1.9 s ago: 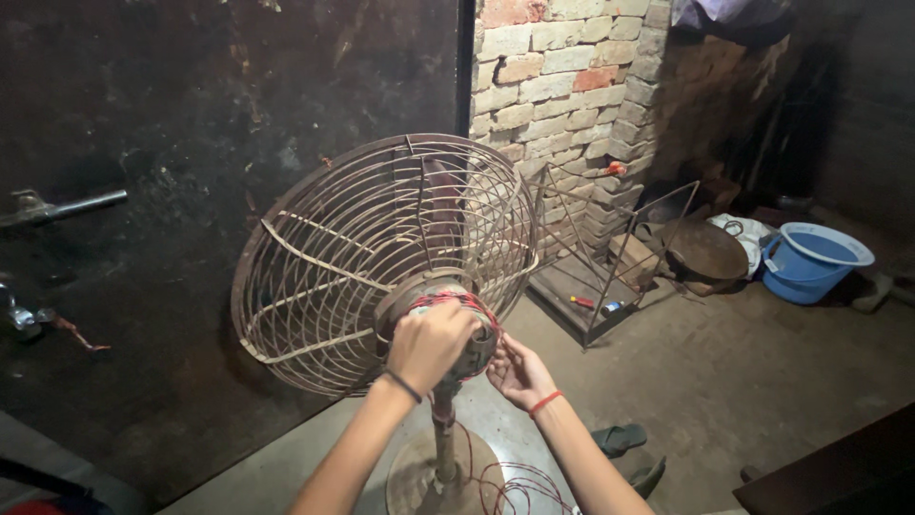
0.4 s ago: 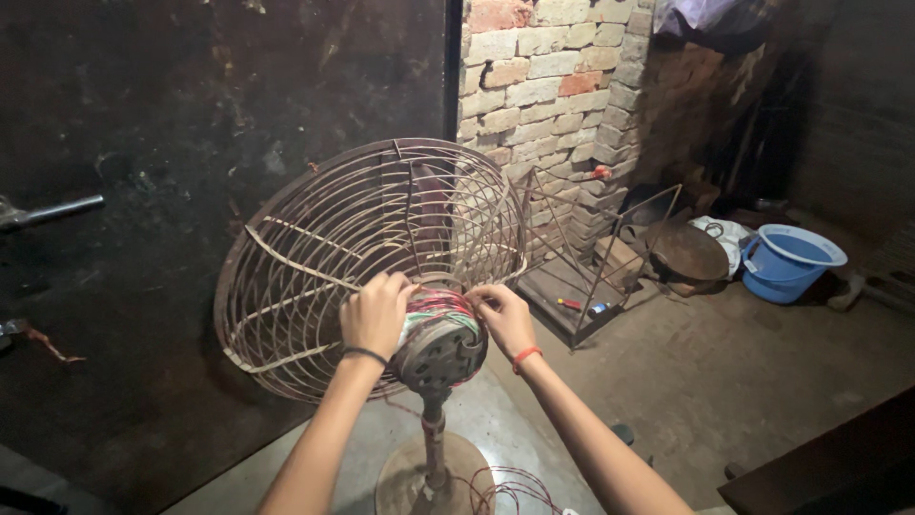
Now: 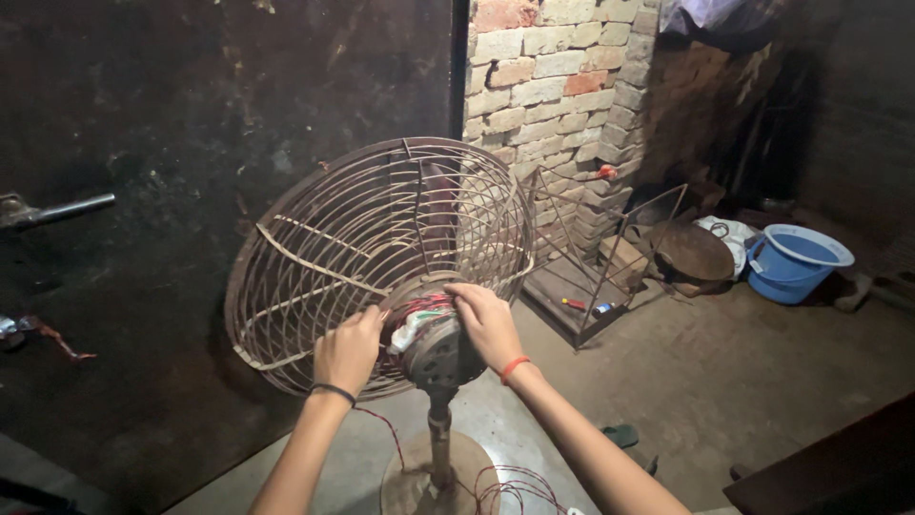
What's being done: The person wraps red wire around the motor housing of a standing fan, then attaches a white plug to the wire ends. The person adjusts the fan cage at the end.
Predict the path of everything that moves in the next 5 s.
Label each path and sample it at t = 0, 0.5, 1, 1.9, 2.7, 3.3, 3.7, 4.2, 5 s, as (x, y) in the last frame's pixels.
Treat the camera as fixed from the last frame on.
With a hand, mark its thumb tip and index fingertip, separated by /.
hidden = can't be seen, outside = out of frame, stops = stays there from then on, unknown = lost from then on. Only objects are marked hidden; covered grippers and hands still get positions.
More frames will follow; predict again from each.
red twisted wire: (425, 302) (398, 312) (432, 304) (436, 303) (436, 305) (441, 301) (466, 306) (446, 300) (440, 300)
left hand: (379, 319)/(372, 322) (383, 364)/(378, 359) (408, 397)/(415, 400) (446, 379)/(457, 376) (501, 402)/(497, 400) (490, 363)/(494, 360) (453, 287)/(457, 285) (434, 287)/(418, 290) (421, 285)/(409, 287)
right hand: (458, 300)/(448, 287) (420, 330)/(416, 298) (462, 380)/(470, 337) (508, 401)/(511, 413) (529, 349)/(508, 351) (510, 334)/(501, 336) (512, 296)/(510, 283) (470, 306)/(466, 296) (465, 290)/(459, 284)

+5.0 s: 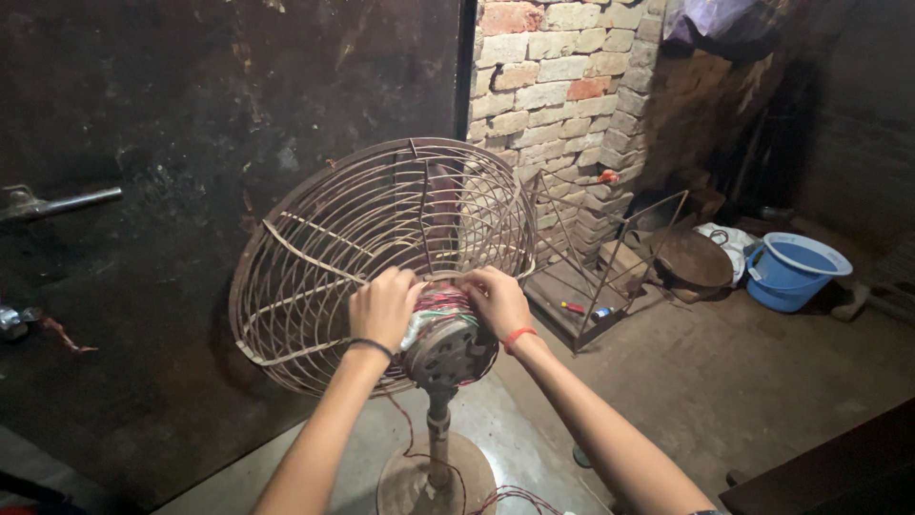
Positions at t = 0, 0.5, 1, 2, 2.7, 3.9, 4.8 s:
left hand: (423, 283)/(411, 284) (380, 330)/(381, 319) (380, 374)/(379, 365) (464, 414)/(443, 390) (415, 434)/(406, 427) (372, 333)/(370, 331) (422, 395)/(426, 398)
right hand: (466, 289)/(460, 282) (488, 306)/(478, 294) (498, 372)/(489, 357) (447, 411)/(443, 397) (501, 375)/(501, 361) (489, 316)/(477, 311) (468, 429)/(460, 403)

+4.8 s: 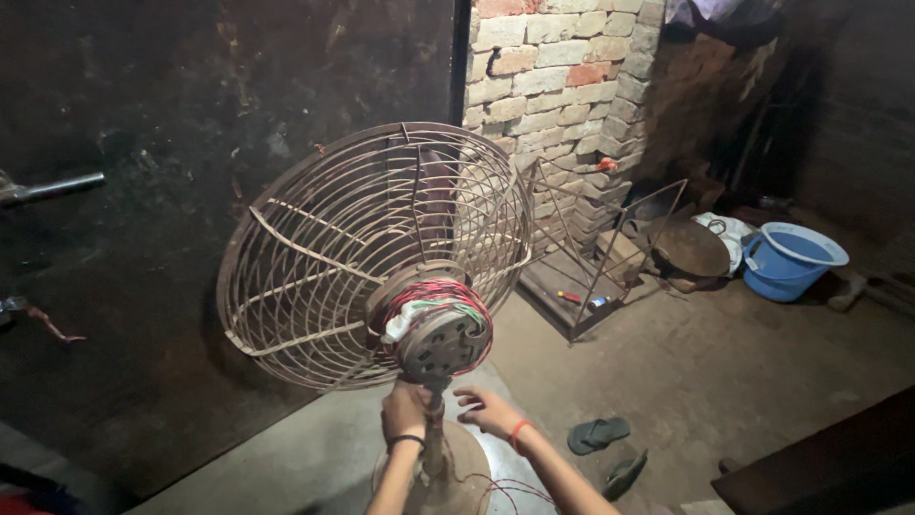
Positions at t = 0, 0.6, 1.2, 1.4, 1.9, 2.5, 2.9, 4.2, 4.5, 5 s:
left hand: (417, 386)/(422, 388) (439, 375)/(448, 384) (524, 408)/(512, 397) (528, 404)/(517, 401) (450, 351)/(448, 347) (395, 274)/(391, 275) (373, 305)/(370, 306) (427, 396)/(425, 401) (453, 422)/(454, 421) (494, 427)/(491, 430)
right hand: (464, 420)/(456, 394) (497, 430)/(499, 448) (537, 356)/(534, 371) (540, 339)/(528, 338) (504, 322)/(499, 302) (481, 297)/(471, 291) (490, 306)/(477, 307) (459, 391)/(441, 385) (436, 392)/(428, 388) (485, 384)/(484, 396)

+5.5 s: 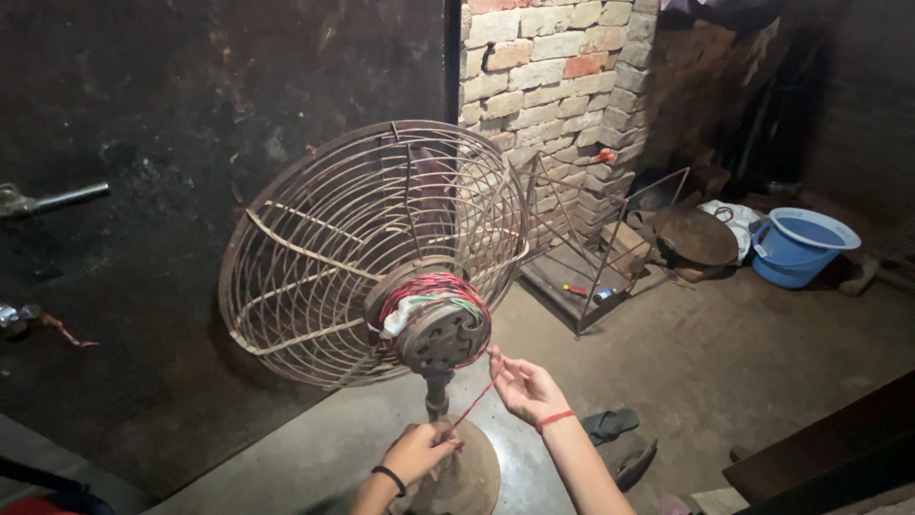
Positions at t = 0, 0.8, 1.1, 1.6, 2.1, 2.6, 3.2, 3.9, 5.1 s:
red twisted wire: (433, 285) (467, 291) (462, 287) (441, 283) (435, 286) (437, 281) (438, 281) (437, 285) (433, 288)
white electric plug: hidden (469, 421) (433, 404) (375, 404) (375, 467) (464, 418) (518, 342) (506, 338) (496, 351)
left hand: (460, 443)/(453, 442) (456, 279)/(451, 284) (452, 244)/(444, 253) (412, 272)/(402, 276) (373, 342)/(372, 348) (430, 374)/(437, 371) (432, 372)/(426, 373) (416, 377)/(411, 370) (431, 368)/(410, 332)
right hand: (510, 360)/(496, 350) (496, 337)/(488, 323) (491, 334)/(483, 324) (498, 329)/(490, 323) (458, 424)/(460, 401) (470, 412)/(457, 419) (511, 359)/(510, 351) (495, 354)/(516, 334) (498, 368)/(507, 339)

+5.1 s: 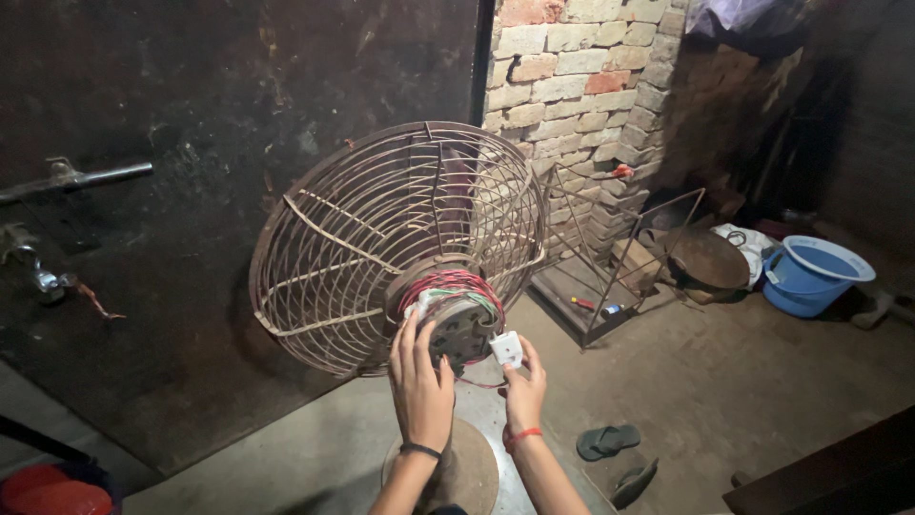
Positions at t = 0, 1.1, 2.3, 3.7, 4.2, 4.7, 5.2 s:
metal standing fan with wire cage: (420, 266) (420, 266) (418, 262) (495, 286) (497, 288) (517, 296) (498, 298)
red twisted wire: (450, 282) (451, 282) (565, 260) stops
white electric plug: (506, 349) (464, 408) (547, 384) stops
left hand: (445, 357)/(427, 320) (420, 366)/(406, 343) (323, 227)/(286, 201) (560, 371)/(488, 318) (494, 140)/(493, 105) (532, 155)/(534, 161) (507, 158)/(506, 163)
right hand: (506, 366)/(517, 339) (470, 427)/(483, 410) (419, 351)/(446, 293) (579, 311)/(568, 252) (497, 314)/(542, 263) (512, 330)/(543, 286) (537, 349)/(555, 301)

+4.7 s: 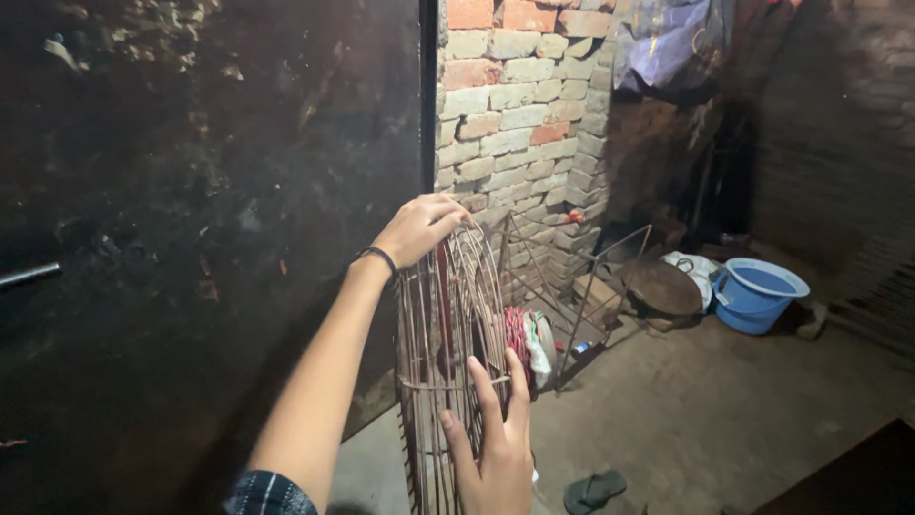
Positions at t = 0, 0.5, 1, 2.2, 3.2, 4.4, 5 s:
metal standing fan with wire cage: (457, 365) (434, 372) (437, 387) (449, 317) (503, 329) (475, 344) (473, 340)
left hand: (459, 214)/(464, 217) (430, 222)/(432, 225) (424, 226)/(423, 229) (393, 231)/(390, 210) (426, 212)/(427, 202) (448, 276)/(431, 248) (458, 263)/(428, 231)
right hand: (448, 413)/(476, 359) (476, 432)/(491, 375) (513, 445)/(528, 395) (589, 242)/(572, 238) (667, 308)/(643, 307) (636, 264)/(620, 260) (509, 235)/(507, 200)

